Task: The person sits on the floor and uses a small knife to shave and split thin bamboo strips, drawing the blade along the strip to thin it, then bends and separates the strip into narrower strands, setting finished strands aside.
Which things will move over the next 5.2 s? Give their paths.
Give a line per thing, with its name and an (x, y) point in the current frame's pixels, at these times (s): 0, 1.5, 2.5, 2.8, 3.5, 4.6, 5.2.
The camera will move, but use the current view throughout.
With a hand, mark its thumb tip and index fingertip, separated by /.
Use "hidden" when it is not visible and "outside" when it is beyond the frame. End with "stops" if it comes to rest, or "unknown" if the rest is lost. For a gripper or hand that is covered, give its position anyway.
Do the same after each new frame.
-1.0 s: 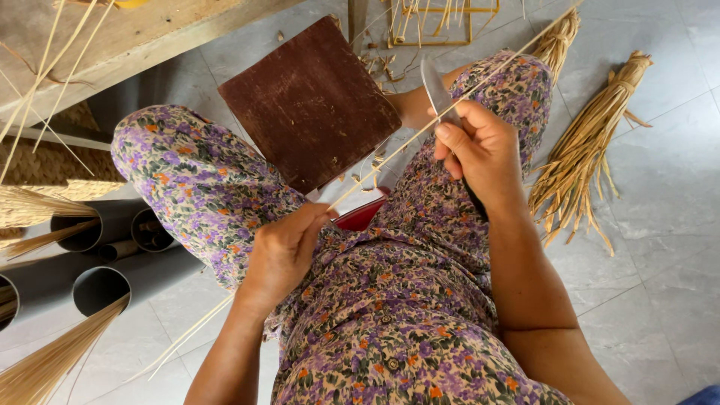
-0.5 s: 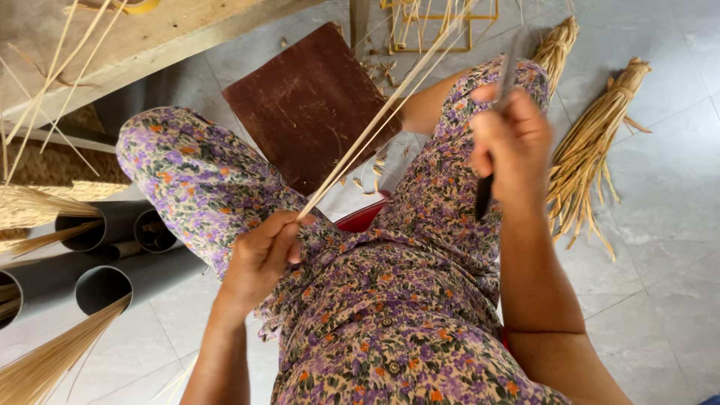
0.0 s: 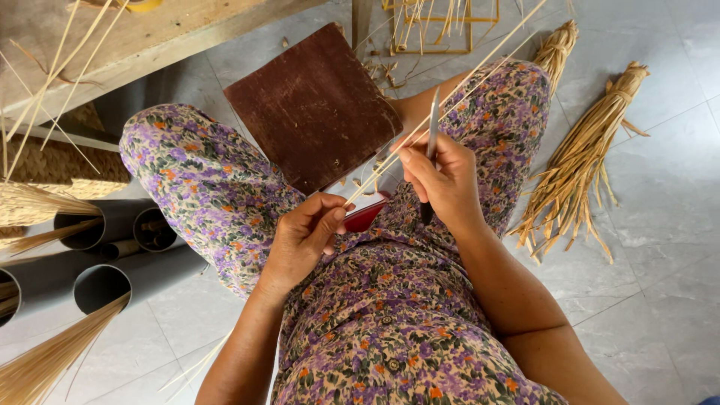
small knife with black handle: (430, 155) (550, 145) (391, 220) (392, 220) (460, 178) (445, 187) (494, 166)
long pale bamboo strip: (385, 163) (401, 178) (386, 169) (390, 177) (382, 187) (398, 174) (410, 168)
thin tan bamboo strand: (422, 134) (397, 211) (376, 225) stops
left hand: (340, 212)/(348, 209) (333, 226)/(339, 215) (341, 208)/(345, 198) (333, 226)/(341, 223) (282, 256)/(291, 249) (326, 237)/(335, 224) (327, 230)/(336, 234)
right hand: (405, 151)/(397, 148) (528, 111)/(527, 113) (376, 215)/(362, 175) (383, 217)/(363, 184) (449, 166)/(432, 135) (435, 177)/(416, 148) (482, 147)/(467, 118)

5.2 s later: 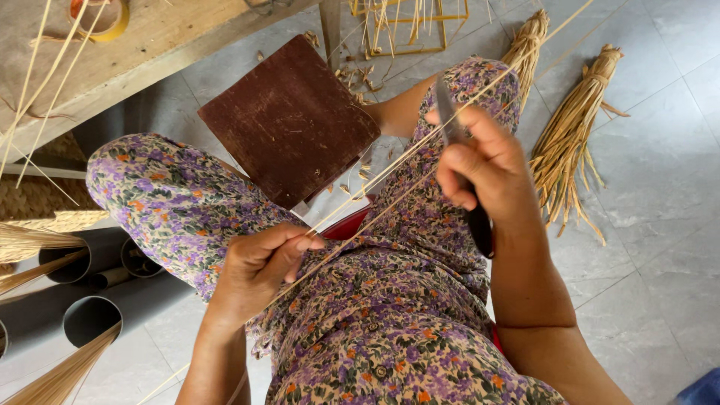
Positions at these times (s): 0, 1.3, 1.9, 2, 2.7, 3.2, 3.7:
small knife with black handle: (464, 165) (630, 121) (360, 193) (343, 203) (418, 142) (437, 91) (343, 172)
long pale bamboo strip: (382, 174) (301, 191) (316, 155) (328, 154) (301, 130) (212, 123) (92, 150)
left hand: (307, 244)/(317, 246) (207, 285)/(224, 276) (269, 225)/(281, 227) (284, 219)/(296, 222) (274, 200)/(284, 189) (206, 215)/(198, 203) (149, 216)/(146, 215)
right hand: (449, 148)/(433, 120) (659, 76)/(662, 59) (341, 207)/(331, 180) (320, 213)/(311, 179) (391, 131)/(399, 123) (414, 65)/(422, 48) (316, 146)/(313, 138)

